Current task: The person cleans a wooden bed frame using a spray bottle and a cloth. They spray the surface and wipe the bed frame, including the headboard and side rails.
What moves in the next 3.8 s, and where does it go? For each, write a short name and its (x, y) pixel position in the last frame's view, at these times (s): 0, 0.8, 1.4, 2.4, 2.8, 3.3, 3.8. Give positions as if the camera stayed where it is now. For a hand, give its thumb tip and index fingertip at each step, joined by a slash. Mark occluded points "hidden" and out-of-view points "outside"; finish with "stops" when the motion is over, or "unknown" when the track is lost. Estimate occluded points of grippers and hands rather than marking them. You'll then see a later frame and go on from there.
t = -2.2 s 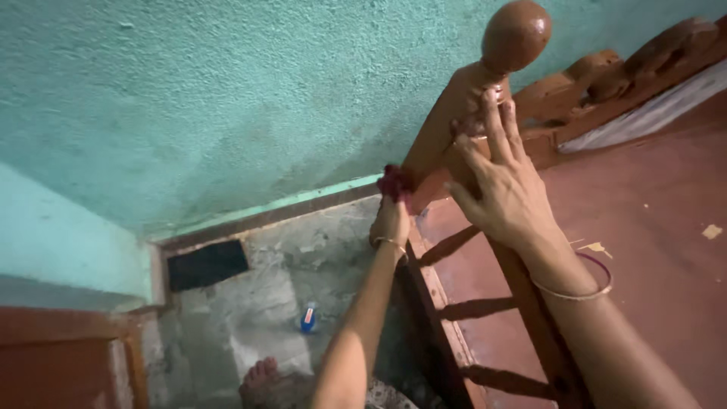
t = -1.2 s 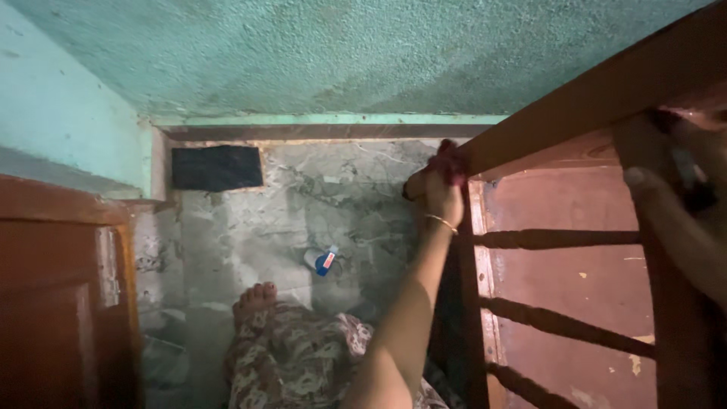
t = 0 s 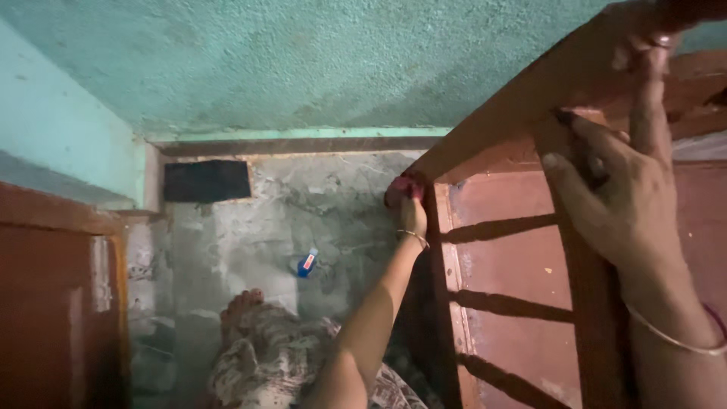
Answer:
maroon cleaning cloth: (404, 189) (447, 197) (452, 197) (438, 224) (427, 210) (425, 193) (450, 269)
left hand: (417, 185)/(424, 188) (451, 203)/(446, 191) (451, 191)/(453, 186) (436, 221)/(440, 215) (426, 215)/(422, 206) (424, 207)/(422, 191) (448, 272)/(447, 263)

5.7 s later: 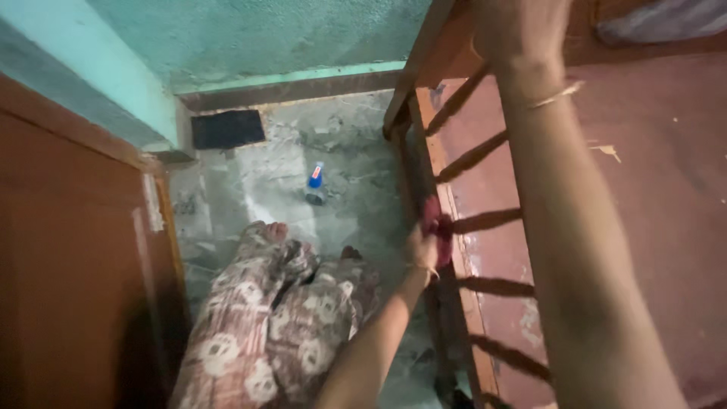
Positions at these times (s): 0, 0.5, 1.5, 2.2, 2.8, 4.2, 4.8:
maroon cleaning cloth: (437, 231) (404, 219) (503, 89) (491, 100) hidden (453, 116) (476, 105)
left hand: (429, 231)/(429, 223) (394, 173)/(427, 175) (341, 125)/(357, 132) (362, 136)/(361, 131) (359, 133)/(353, 124) (356, 131)/(349, 121) (344, 130)/(338, 120)

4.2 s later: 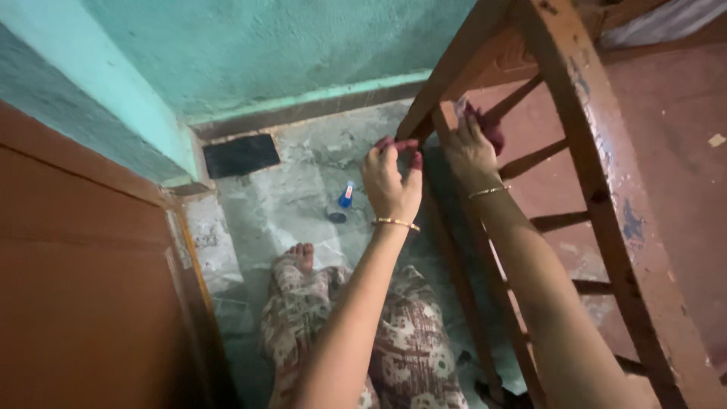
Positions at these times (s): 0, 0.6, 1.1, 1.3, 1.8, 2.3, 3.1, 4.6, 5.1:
maroon cleaning cloth: (488, 131) (505, 118) (513, 104) (476, 143) (525, 178) (540, 170) (505, 189) (535, 216) (552, 223)
left hand: (419, 156)/(412, 146) (409, 155)/(401, 146) (410, 154)/(403, 145) (408, 154)/(402, 145) (409, 158)/(404, 148) (400, 154)/(394, 144) (406, 155)/(401, 144) (405, 157)/(399, 146) (398, 168)/(393, 158)
right hand: (450, 143)/(447, 117) (457, 121)/(463, 110) (473, 128)/(480, 114) (452, 152)/(453, 144) (472, 182)/(488, 174) (497, 170)/(501, 158) (478, 176)/(483, 171) (490, 218)/(495, 217) (514, 220)/(515, 218)

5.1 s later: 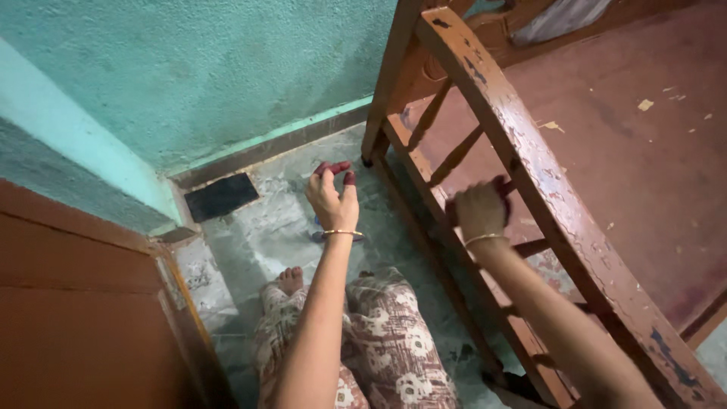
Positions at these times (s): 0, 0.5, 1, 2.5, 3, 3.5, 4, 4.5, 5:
maroon cleaning cloth: (498, 200) (472, 211) (451, 216) (490, 205) (466, 212) (460, 224) (490, 232) (437, 242) (425, 237)
left hand: (350, 176)/(344, 167) (351, 198)/(345, 189) (350, 205)/(344, 195) (480, 215)/(486, 188) (468, 231)/(463, 204) (470, 242)/(462, 217) (473, 252)/(481, 228) (407, 221)/(431, 215) (390, 218)/(417, 210)
right hand: (465, 204)/(466, 202) (457, 216)/(457, 207) (447, 222)/(450, 214) (506, 190)/(533, 128) (507, 189)/(533, 126) (507, 190)/(533, 125) (509, 189)/(537, 127) (459, 245)/(452, 195) (438, 250)/(443, 208)

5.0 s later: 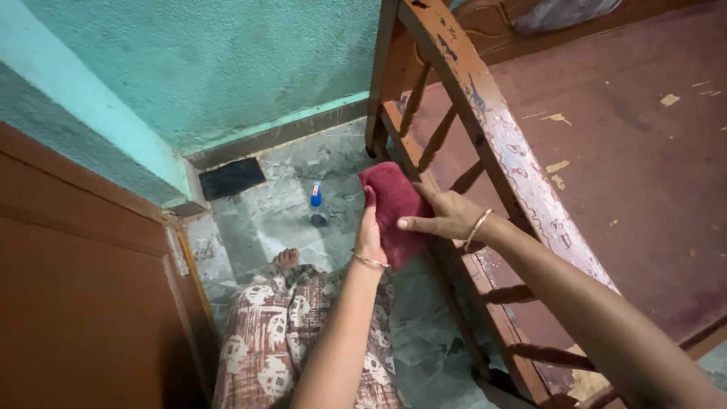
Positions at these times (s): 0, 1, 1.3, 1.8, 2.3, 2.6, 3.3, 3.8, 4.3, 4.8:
maroon cleaning cloth: (396, 211) (460, 215) (496, 234) (491, 234) (481, 236) (470, 237) (464, 239) (475, 231) (479, 222) (467, 230)
left hand: (365, 191)/(395, 186) (474, 227)/(468, 224) (503, 234)/(505, 224) (500, 243)/(493, 217) (485, 245)/(498, 256) (488, 248)/(488, 247) (476, 245)/(479, 247) (482, 242)/(489, 247) (471, 237)/(476, 232) (469, 230)/(465, 235)
right hand: (403, 222)/(415, 183) (465, 175)/(493, 107) (464, 173)/(493, 105) (467, 171)/(493, 105) (465, 169)/(491, 103) (467, 170)/(492, 105) (464, 169)/(489, 102) stops

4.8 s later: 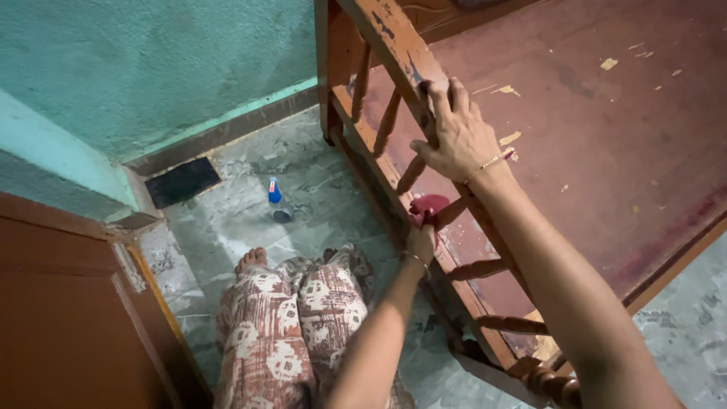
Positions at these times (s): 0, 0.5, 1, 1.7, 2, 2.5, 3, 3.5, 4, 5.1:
maroon cleaning cloth: (429, 211) (450, 222) (432, 226) (438, 221) (443, 220) (441, 219) (440, 225) (475, 256) (466, 253) (491, 265)
left hand: (431, 211)/(427, 216) (468, 247)/(456, 218) (437, 244)/(454, 226) (452, 244)/(458, 233) (457, 242)/(464, 233) (460, 236)/(452, 215) (443, 237)/(442, 217) (470, 290)/(471, 256) (467, 281)/(458, 240) (479, 291)/(478, 262)
right hand: (415, 150)/(433, 81) (417, 150)/(434, 82) (419, 149)/(435, 84) (418, 150)/(436, 83) (417, 151)/(434, 84) (417, 148)/(435, 81) (417, 148)/(434, 83) (418, 145)/(433, 83) (420, 145)/(438, 92) (425, 145)/(442, 113)

